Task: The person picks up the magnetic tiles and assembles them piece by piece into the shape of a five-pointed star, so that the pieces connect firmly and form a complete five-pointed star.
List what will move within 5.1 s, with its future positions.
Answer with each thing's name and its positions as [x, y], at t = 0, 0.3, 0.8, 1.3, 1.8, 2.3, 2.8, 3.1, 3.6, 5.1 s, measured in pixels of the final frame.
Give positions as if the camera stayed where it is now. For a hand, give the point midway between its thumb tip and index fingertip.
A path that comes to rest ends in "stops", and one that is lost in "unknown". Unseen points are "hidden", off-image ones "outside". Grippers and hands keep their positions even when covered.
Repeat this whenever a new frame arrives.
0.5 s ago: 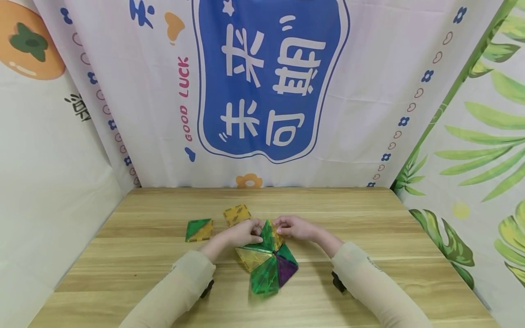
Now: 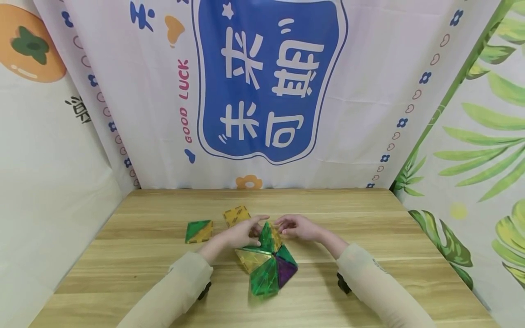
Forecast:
green and yellow magnetic tile pair: [199, 231] [199, 231] [199, 231] [199, 231] [199, 231] [199, 231] [200, 231] [199, 231] [198, 232] [203, 221]
left hand: [258, 229] [257, 231] [249, 234] [243, 236] [231, 223] [200, 221] [192, 226] [193, 227] [193, 228] [198, 211]
right hand: [272, 228] [281, 224] [292, 225] [288, 227] [274, 235] [256, 252] [255, 256] [257, 257] [258, 255] [262, 252]

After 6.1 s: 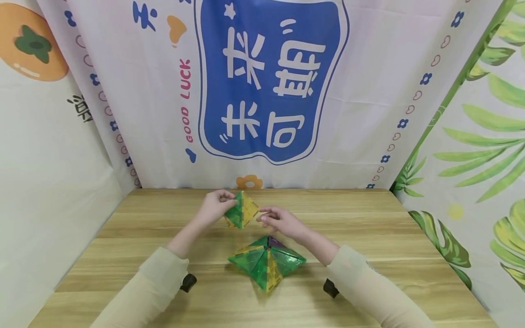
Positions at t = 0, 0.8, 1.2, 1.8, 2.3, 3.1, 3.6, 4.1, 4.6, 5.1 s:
green and yellow magnetic tile pair: [241, 210] [253, 223] [255, 229] [253, 233] [251, 236] [248, 239] [246, 242] [246, 247] [245, 251] [245, 253]
left hand: [229, 201] [240, 216] [240, 220] [237, 226] [238, 230] [222, 211] [226, 215] [228, 214] [229, 213] [227, 209]
right hand: [253, 213] [257, 215] [255, 219] [253, 227] [256, 226] [251, 251] [251, 255] [257, 255] stops

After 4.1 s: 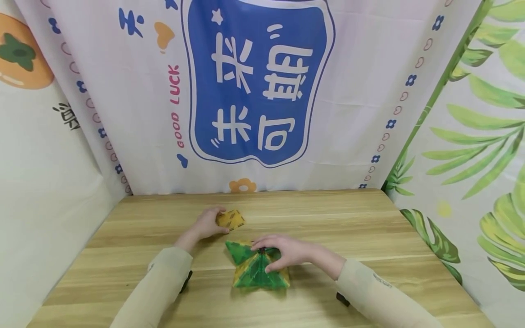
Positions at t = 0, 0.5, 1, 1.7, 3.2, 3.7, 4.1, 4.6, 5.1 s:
magnetic tile star assembly: [258, 266] [260, 266] [261, 265] [261, 263] [261, 263] [261, 263] [262, 260] [270, 252] [272, 245]
green and yellow magnetic tile pair: [240, 251] [239, 256] [239, 257] [238, 256] [238, 256] [238, 256] [241, 257] [251, 246] [253, 240]
yellow magnetic tile pair: [231, 220] [231, 221] [230, 221] [248, 216] [258, 233] [257, 234] [257, 235] [267, 227] [270, 222]
left hand: [221, 219] [222, 217] [220, 213] [233, 210] [245, 227] [236, 230] [224, 250] [234, 239] [238, 232]
right hand: [251, 259] [252, 259] [253, 257] [259, 218] [257, 230] [266, 230] [280, 238] [288, 233] [290, 227]

